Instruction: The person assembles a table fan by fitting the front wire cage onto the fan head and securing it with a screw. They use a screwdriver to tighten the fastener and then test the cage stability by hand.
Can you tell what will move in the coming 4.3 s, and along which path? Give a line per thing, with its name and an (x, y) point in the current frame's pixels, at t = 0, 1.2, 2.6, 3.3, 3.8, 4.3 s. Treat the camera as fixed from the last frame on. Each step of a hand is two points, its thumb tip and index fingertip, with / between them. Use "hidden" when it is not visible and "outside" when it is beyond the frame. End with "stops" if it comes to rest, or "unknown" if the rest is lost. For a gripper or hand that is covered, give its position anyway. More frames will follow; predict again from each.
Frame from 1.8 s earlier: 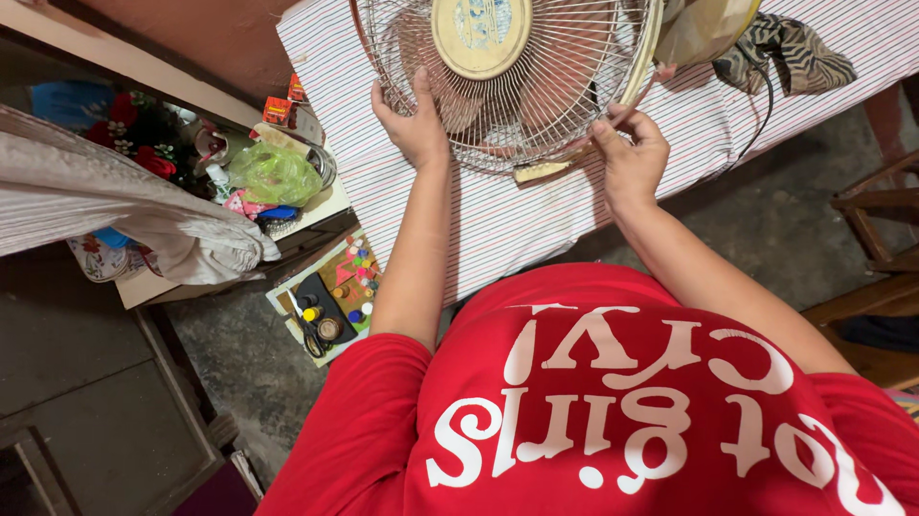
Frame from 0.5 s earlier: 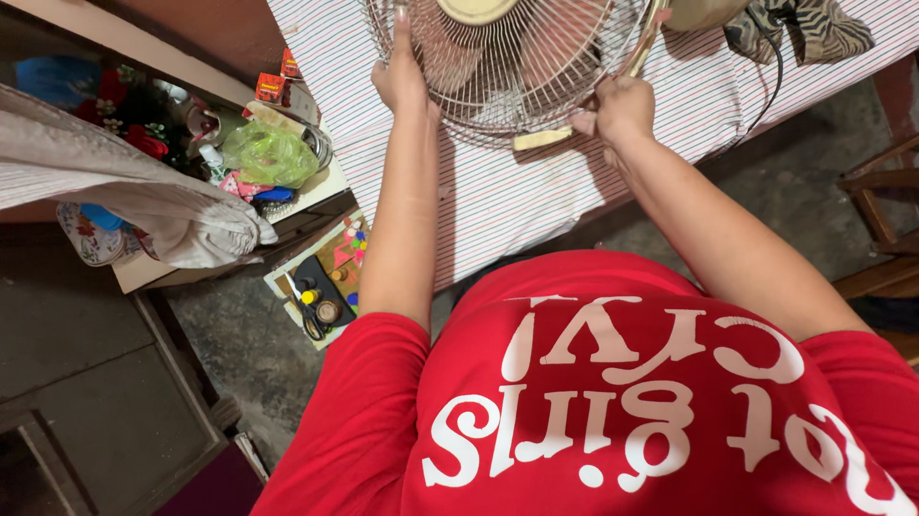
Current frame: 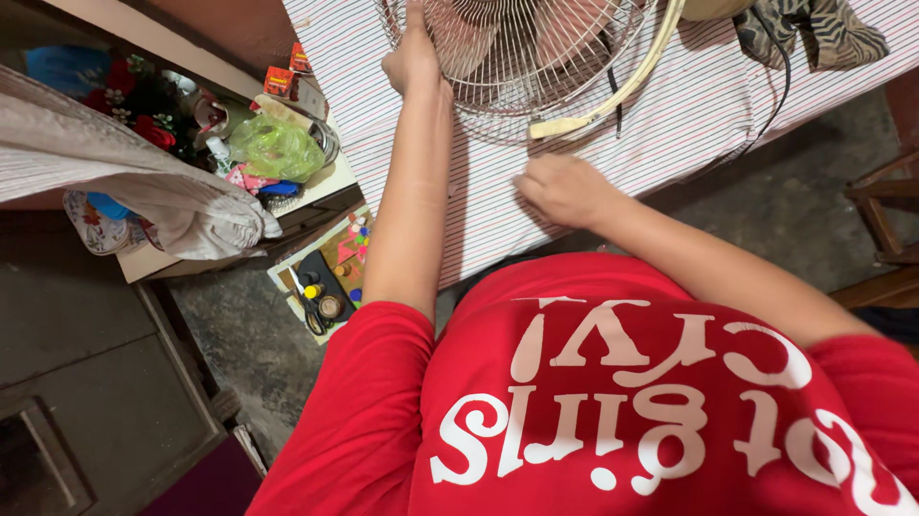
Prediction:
left hand: (412, 0)/(416, 48) outside/(407, 50) (423, 29)/(385, 53) (429, 113)/(432, 99) stops
right hand: (530, 191)/(525, 171) (478, 186)/(467, 172) (581, 123)/(575, 123) (577, 124)/(575, 120) (575, 125)/(573, 119) (589, 108)/(621, 92)

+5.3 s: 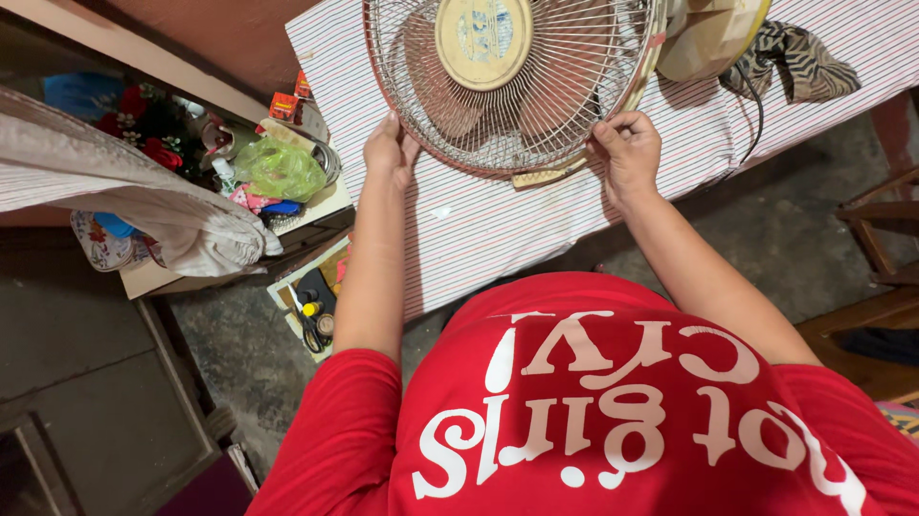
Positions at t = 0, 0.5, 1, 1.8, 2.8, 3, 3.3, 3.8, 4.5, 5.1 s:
front wire fan cage with cream hub: (494, 46) (495, 44) (496, 40) (486, 42) (474, 29) (472, 31) (469, 31) (472, 32) (469, 31) (482, 30)
reddish-pink cage retaining ring: (511, 52) (515, 44) (514, 33) (501, 28) (495, 1) (494, 1) (492, 1) (494, 7) (492, 5) (502, 11)
cream table fan with pink blades: (603, 49) (603, 49) (603, 49) outside outside outside outside outside outside outside
left hand: (391, 116)/(404, 109) (383, 101)/(396, 94) (381, 90)/(394, 80) (364, 36)/(380, 28) (347, 1)/outside (346, 5)/(363, 2) (343, 9)/(367, 15) (331, 6)/(368, 23) (340, 4)/(363, 27) (376, 74)/(397, 92)
right hand: (600, 125)/(612, 123) (616, 105)/(624, 90) (616, 103)/(627, 87) (651, 15)/(637, 15) outside outside outside outside outside outside

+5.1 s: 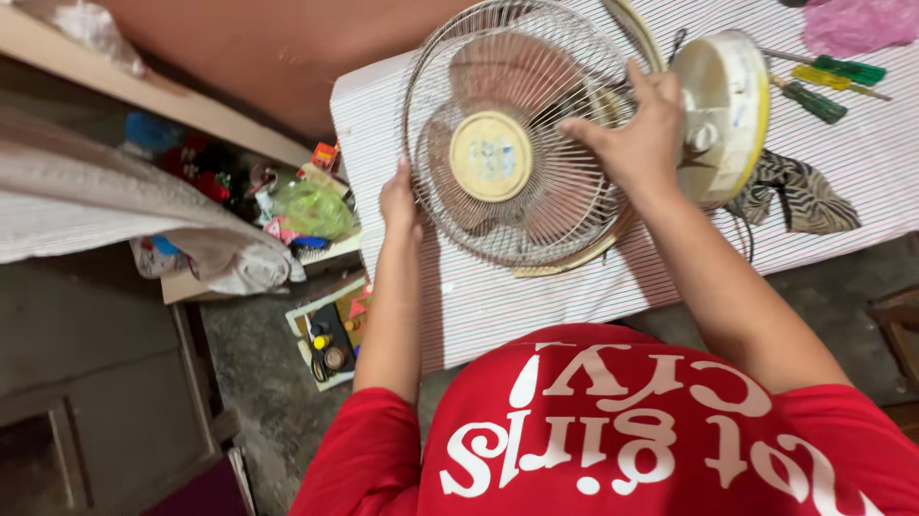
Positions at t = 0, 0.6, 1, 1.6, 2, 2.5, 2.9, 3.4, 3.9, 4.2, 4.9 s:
left hand: (401, 162)/(418, 176) (399, 164)/(423, 172) (420, 150)/(424, 174) (430, 150)/(421, 155) (426, 148)/(411, 165) (426, 153)/(425, 157) (431, 158)/(421, 160) (385, 137)/(412, 144) (409, 75)/(422, 81) (414, 66)/(425, 67) (413, 77)/(422, 81)
right hand: (557, 130)/(635, 65) (573, 110)/(635, 52) (582, 110)/(633, 54) (640, 88)/(631, 64) (616, 99)/(629, 64) (640, 83)/(657, 60) (628, 67)/(632, 46) (638, 67)/(637, 54) (643, 59)/(643, 46) stops

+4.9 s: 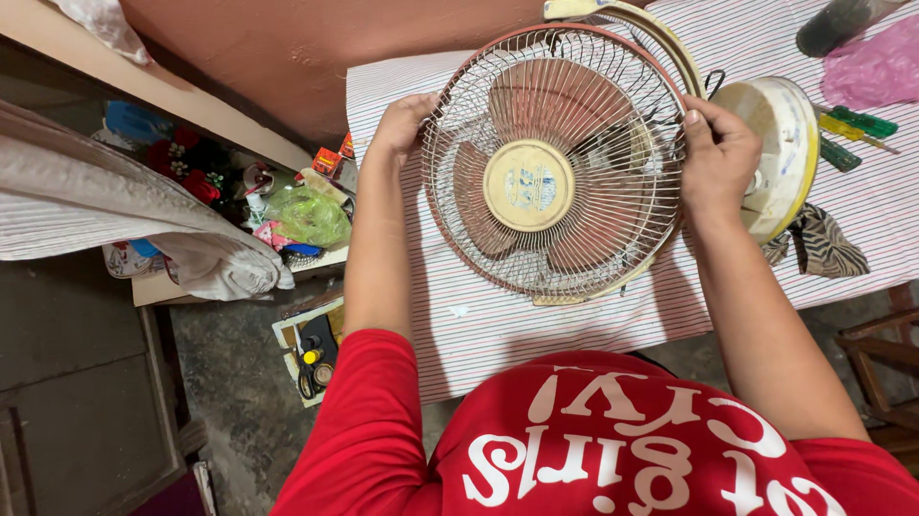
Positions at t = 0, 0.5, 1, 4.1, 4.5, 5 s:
left hand: (435, 96)/(443, 100) (438, 93)/(442, 102) (435, 96)/(441, 107) (512, 260)/(511, 250) (499, 246)/(502, 240) (510, 241)/(513, 241)
right hand: (690, 112)/(688, 99) (665, 122)/(693, 95) (619, 145)/(701, 95) (633, 133)/(645, 123) (689, 170)/(706, 126) (661, 236)/(672, 216)

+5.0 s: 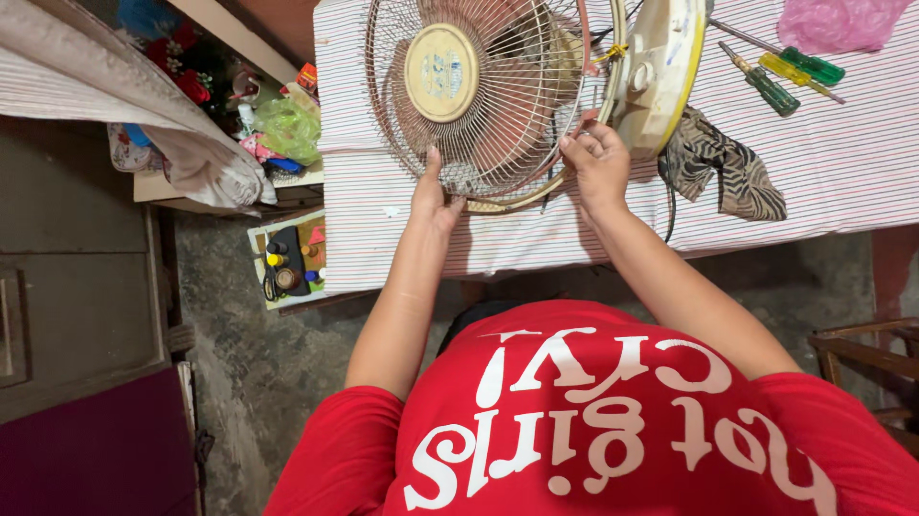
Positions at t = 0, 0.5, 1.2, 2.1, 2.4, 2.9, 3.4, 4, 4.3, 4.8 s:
front wire fan cage with cream hub: (454, 75) (455, 72) (461, 65) (464, 57) (464, 56) (461, 56) (458, 65) (454, 59) stops
reddish-pink cage retaining ring: (480, 69) (481, 69) (483, 58) (489, 52) (489, 50) (483, 48) (482, 58) (481, 52) stops
cream table fan with pink blades: (550, 63) (552, 62) (558, 54) (559, 48) (561, 46) (556, 44) (555, 48) (550, 51) stops
left hand: (432, 150)/(446, 157) (434, 148)/(447, 160) (534, 150)/(482, 65) (591, 101)/(604, 47) (594, 96)/(603, 54) (578, 117)/(612, 30) (582, 109)/(604, 41) (584, 105)/(613, 39) stops
right hand: (565, 143)/(580, 125) (568, 130)/(574, 123) (570, 125)/(577, 116) (579, 120)/(583, 111) (579, 120)/(585, 113) (575, 121)/(583, 111) (578, 116)/(588, 107) (578, 147)/(586, 126) (590, 175)/(597, 159) (671, 168)/(684, 155)

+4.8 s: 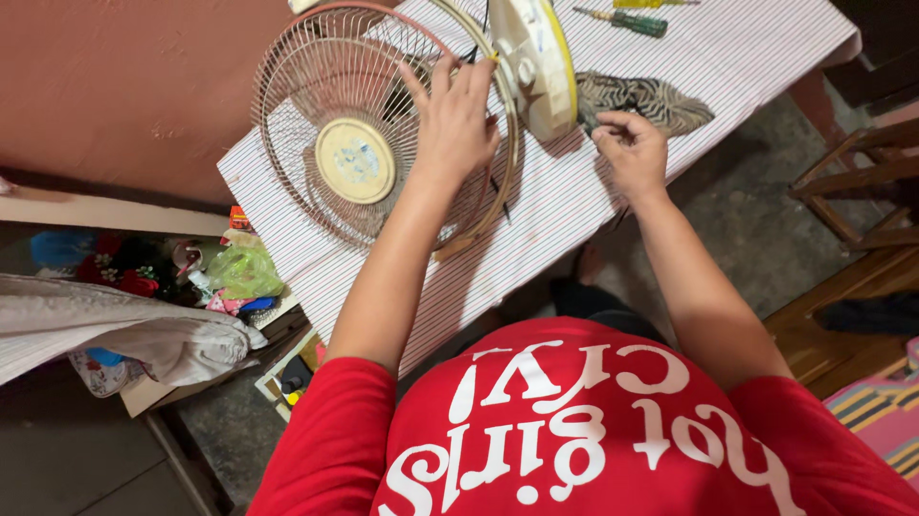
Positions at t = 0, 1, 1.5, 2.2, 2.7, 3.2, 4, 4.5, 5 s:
front wire fan cage with cream hub: (365, 145) (388, 144) (382, 140) (383, 148) stops
reddish-pink cage retaining ring: (383, 125) (406, 118) (402, 123) (403, 137) (400, 136) stops
cream table fan with pink blades: (438, 97) (460, 98) (460, 92) (458, 112) (456, 115) stops
yellow-handled screwdriver: (646, 3) (640, 13) (689, 64) (540, 171) stops
left hand: (490, 125)/(486, 59) (495, 142)/(489, 90) (507, 126)/(503, 65) (503, 119)/(505, 68) (501, 117)/(500, 72) (500, 121)/(499, 68) stops
right hand: (596, 134)/(600, 119) (651, 28)/(651, 20) (677, 73)/(679, 56) (545, 183)/(544, 163) (543, 180)/(542, 158) stops

